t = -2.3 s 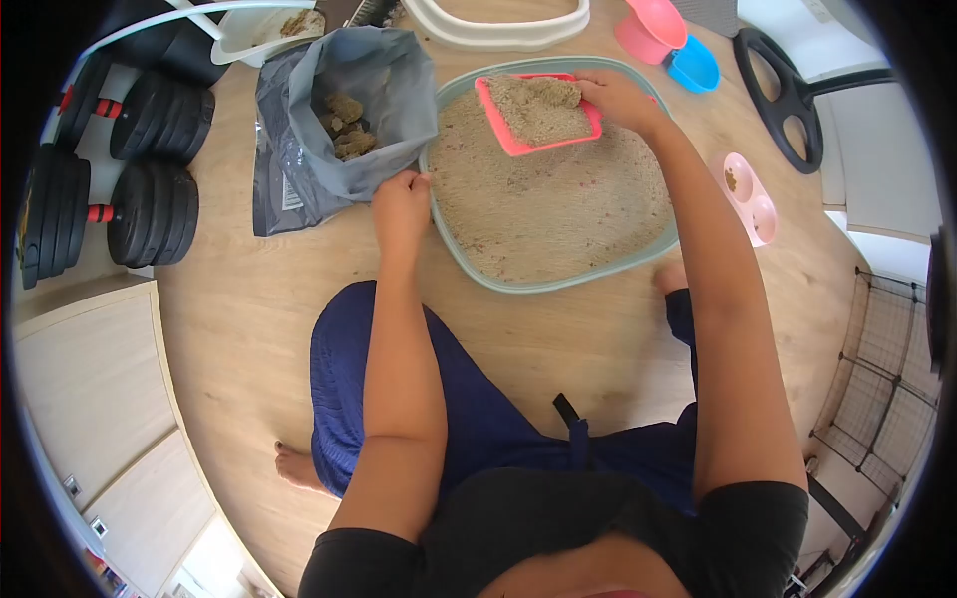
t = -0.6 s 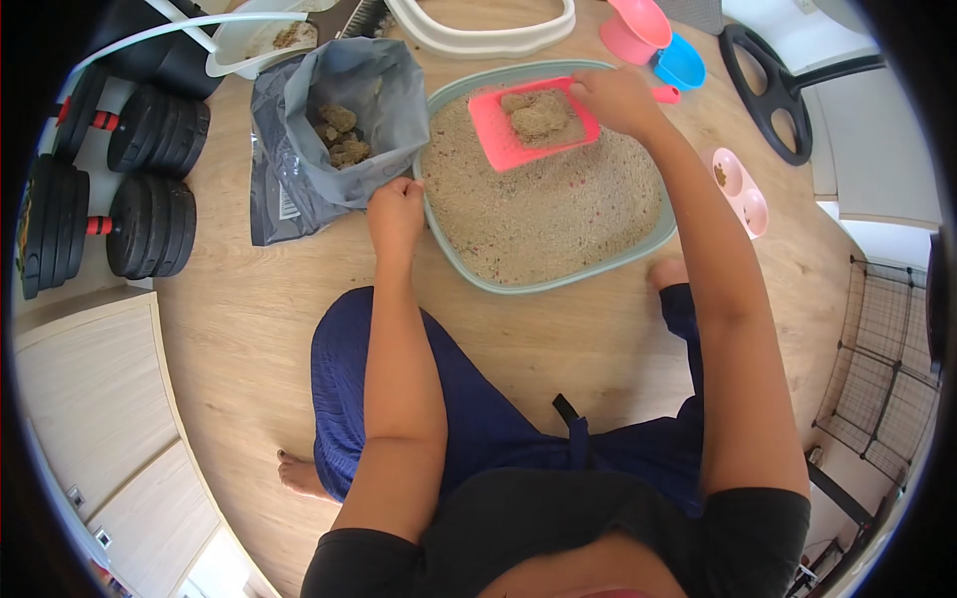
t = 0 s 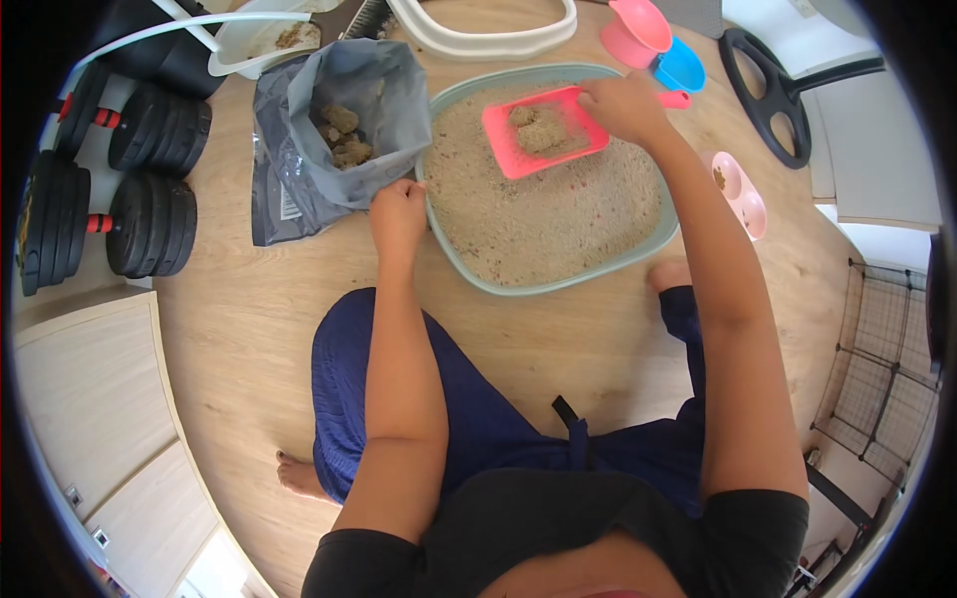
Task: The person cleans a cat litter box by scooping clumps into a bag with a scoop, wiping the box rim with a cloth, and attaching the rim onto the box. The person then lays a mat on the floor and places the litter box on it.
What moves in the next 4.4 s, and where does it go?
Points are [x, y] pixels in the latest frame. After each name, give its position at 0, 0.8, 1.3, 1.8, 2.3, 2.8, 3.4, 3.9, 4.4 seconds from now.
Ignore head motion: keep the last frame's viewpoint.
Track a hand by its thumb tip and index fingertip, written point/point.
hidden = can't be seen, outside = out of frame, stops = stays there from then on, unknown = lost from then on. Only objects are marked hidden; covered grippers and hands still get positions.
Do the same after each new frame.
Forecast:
pink litter scoop: [567, 124] [549, 130] [516, 70] [386, 63] [649, 71] [619, 84] [549, 43] [504, 95] [552, 100]
large litter clump: [540, 133] [532, 124] [495, 66] hidden hidden hidden hidden hidden hidden
right hand: [586, 93]/[595, 98] [569, 98]/[567, 98] [540, 35]/[547, 40] [415, 70]/[385, 45] [670, 62]/[672, 53] [635, 82]/[637, 86] [570, 36]/[564, 29] [520, 109]/[513, 100] [584, 120]/[559, 92]

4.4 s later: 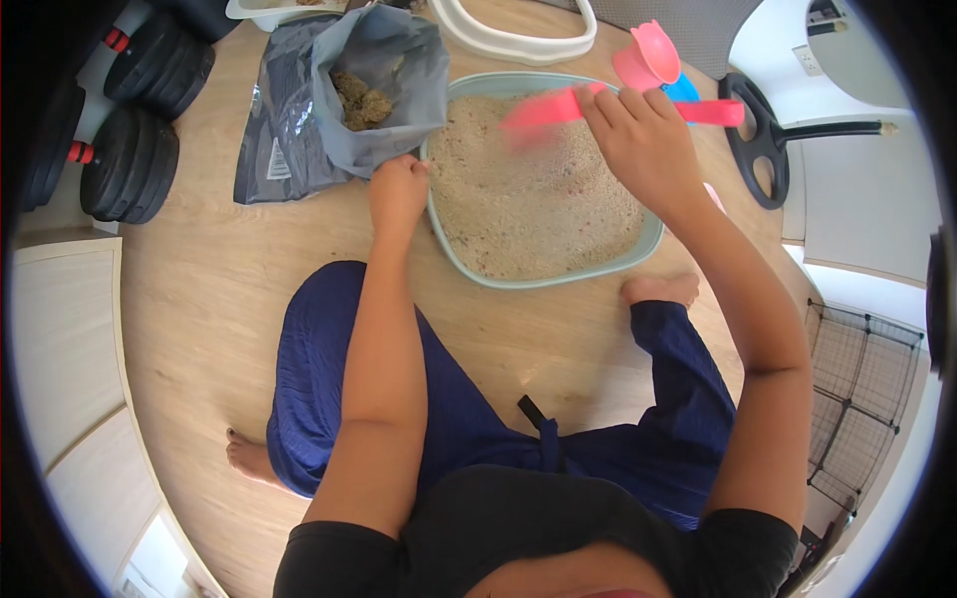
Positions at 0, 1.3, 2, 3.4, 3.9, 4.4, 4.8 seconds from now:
pink litter scoop: [583, 106] [621, 93] [580, 79] [573, 122] [618, 134] [548, 75] [510, 82]
right hand: [608, 130]/[593, 100] [650, 102]/[640, 82] [586, 64]/[590, 69] [592, 129]/[588, 122] [642, 146]/[637, 126] [561, 70]/[559, 67] [524, 78]/[518, 74]

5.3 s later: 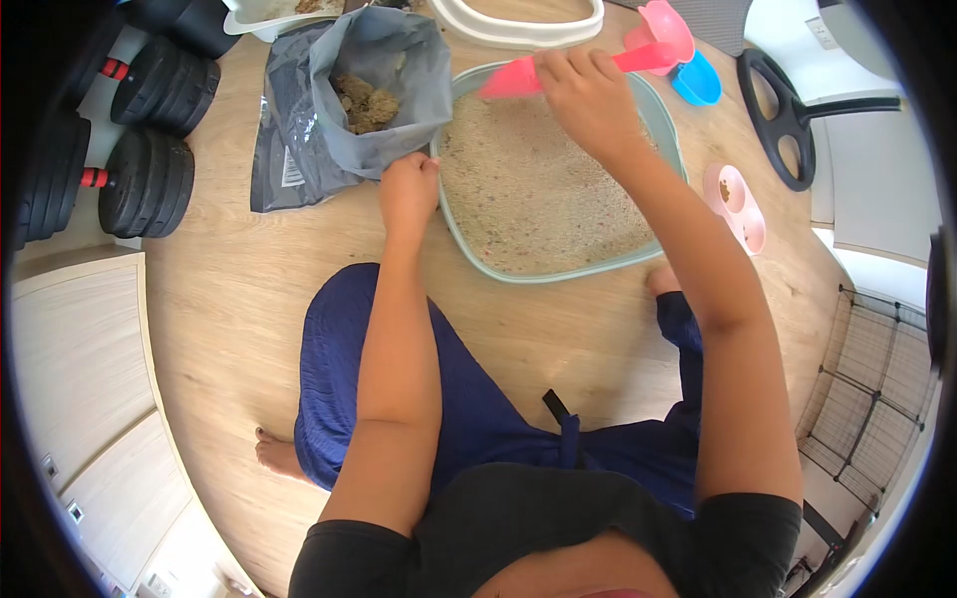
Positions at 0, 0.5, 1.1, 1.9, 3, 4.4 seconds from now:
pink litter scoop: [544, 72] [513, 111] [602, 63] [613, 118] [642, 130] [609, 128]
right hand: [561, 83]/[547, 61] [536, 125]/[507, 111] [627, 73]/[609, 47] [643, 132]/[623, 107] [667, 147]/[651, 125] [626, 139]/[614, 120]

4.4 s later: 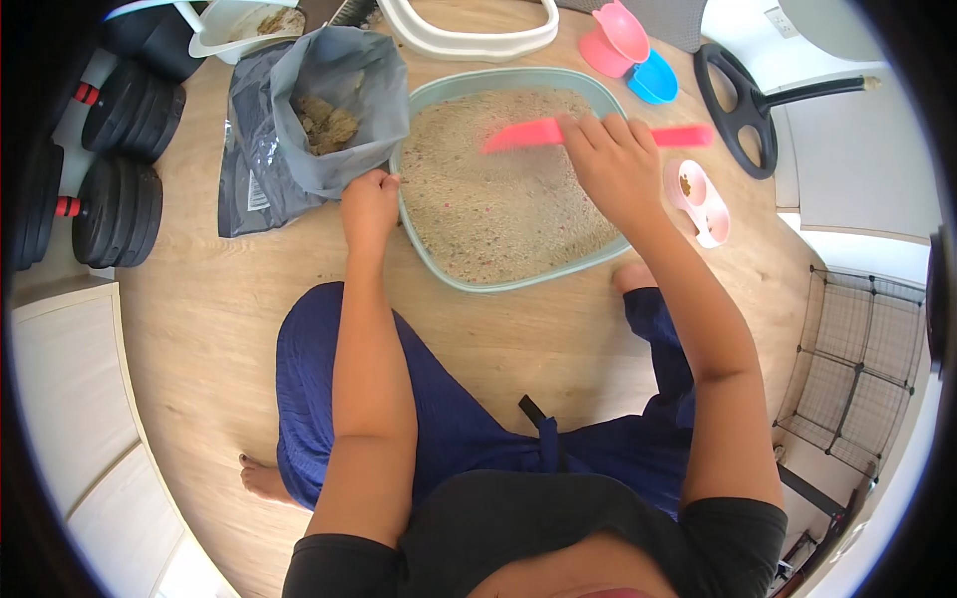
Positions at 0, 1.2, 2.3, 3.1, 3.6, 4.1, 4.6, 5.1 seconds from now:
pink litter scoop: [562, 133] [619, 106] [562, 147] [549, 147] [547, 132] [532, 149] [526, 137] [370, 82]
right hand: [580, 143]/[567, 125] [631, 115]/[632, 101] [590, 152]/[585, 167] [581, 148]/[575, 165] [573, 137]/[566, 149] [561, 153]/[563, 165] [551, 142]/[556, 147] [402, 95]/[378, 56]

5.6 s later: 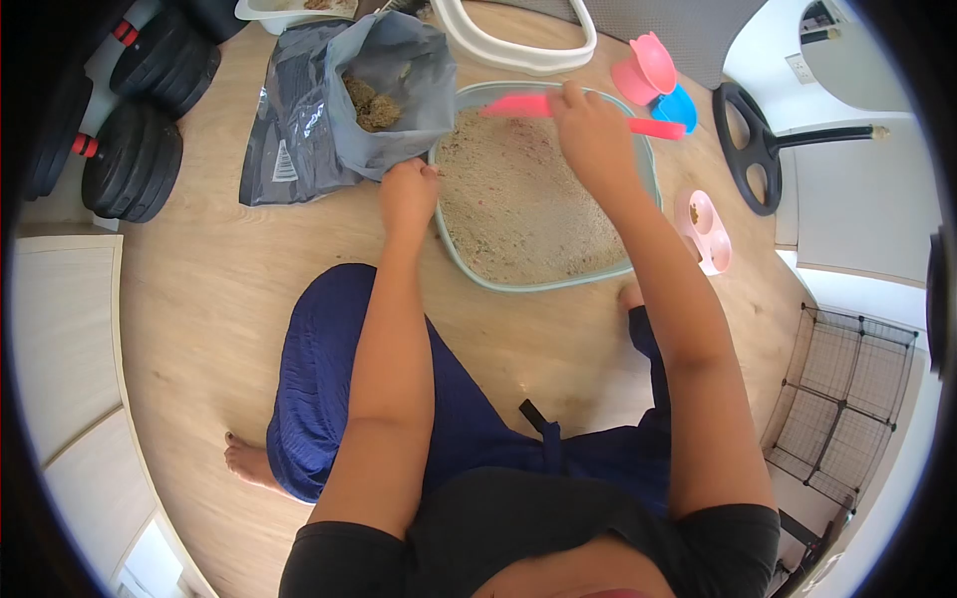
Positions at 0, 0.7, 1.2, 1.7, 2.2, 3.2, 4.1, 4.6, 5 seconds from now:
pink litter scoop: [549, 108] [536, 148] [633, 167] [622, 257] [578, 243] [568, 98] [565, 123] [557, 146] [564, 145]
right hand: [568, 114]/[567, 102] [551, 156]/[537, 145] [664, 188]/[652, 158] [651, 264]/[657, 256] [597, 252]/[600, 261] [587, 91]/[587, 85] [585, 125]/[586, 129] [578, 138]/[584, 147] [587, 133]/[589, 149]

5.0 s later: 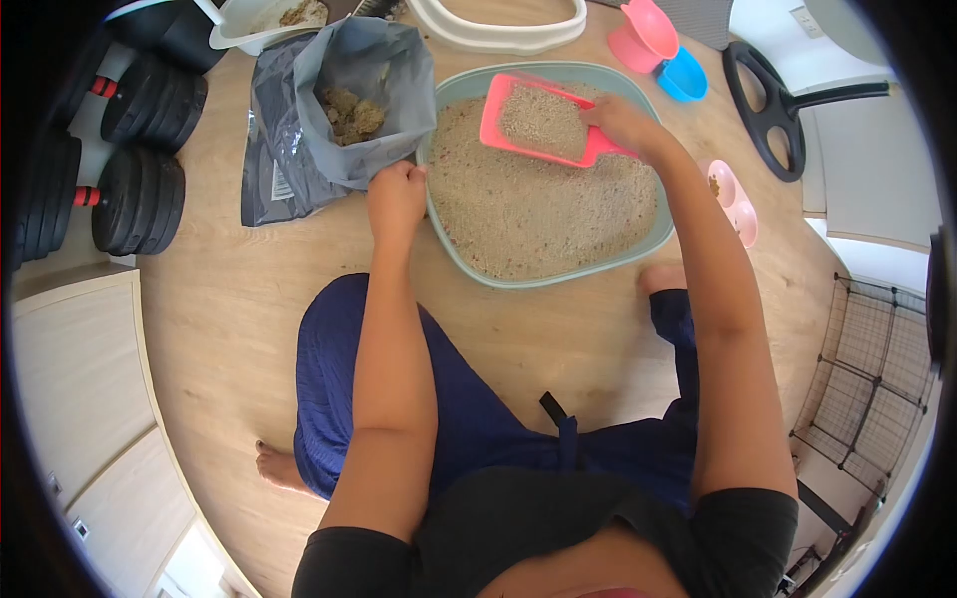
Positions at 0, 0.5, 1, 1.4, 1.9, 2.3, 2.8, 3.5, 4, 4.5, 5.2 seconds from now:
pink litter scoop: [558, 126] [569, 120] [565, 139] [561, 130] [576, 125] [567, 138] [564, 113] [564, 122] [551, 116] [411, 54] [596, 179]
right hand: [581, 111]/[587, 127] [589, 113]/[594, 128] [591, 112]/[602, 131] [587, 107]/[594, 121] [593, 113]/[599, 126] [582, 116]/[591, 126] [586, 93]/[598, 100] [587, 110]/[595, 122] [576, 100]/[584, 107] [449, 79]/[437, 49] [623, 208]/[634, 161]

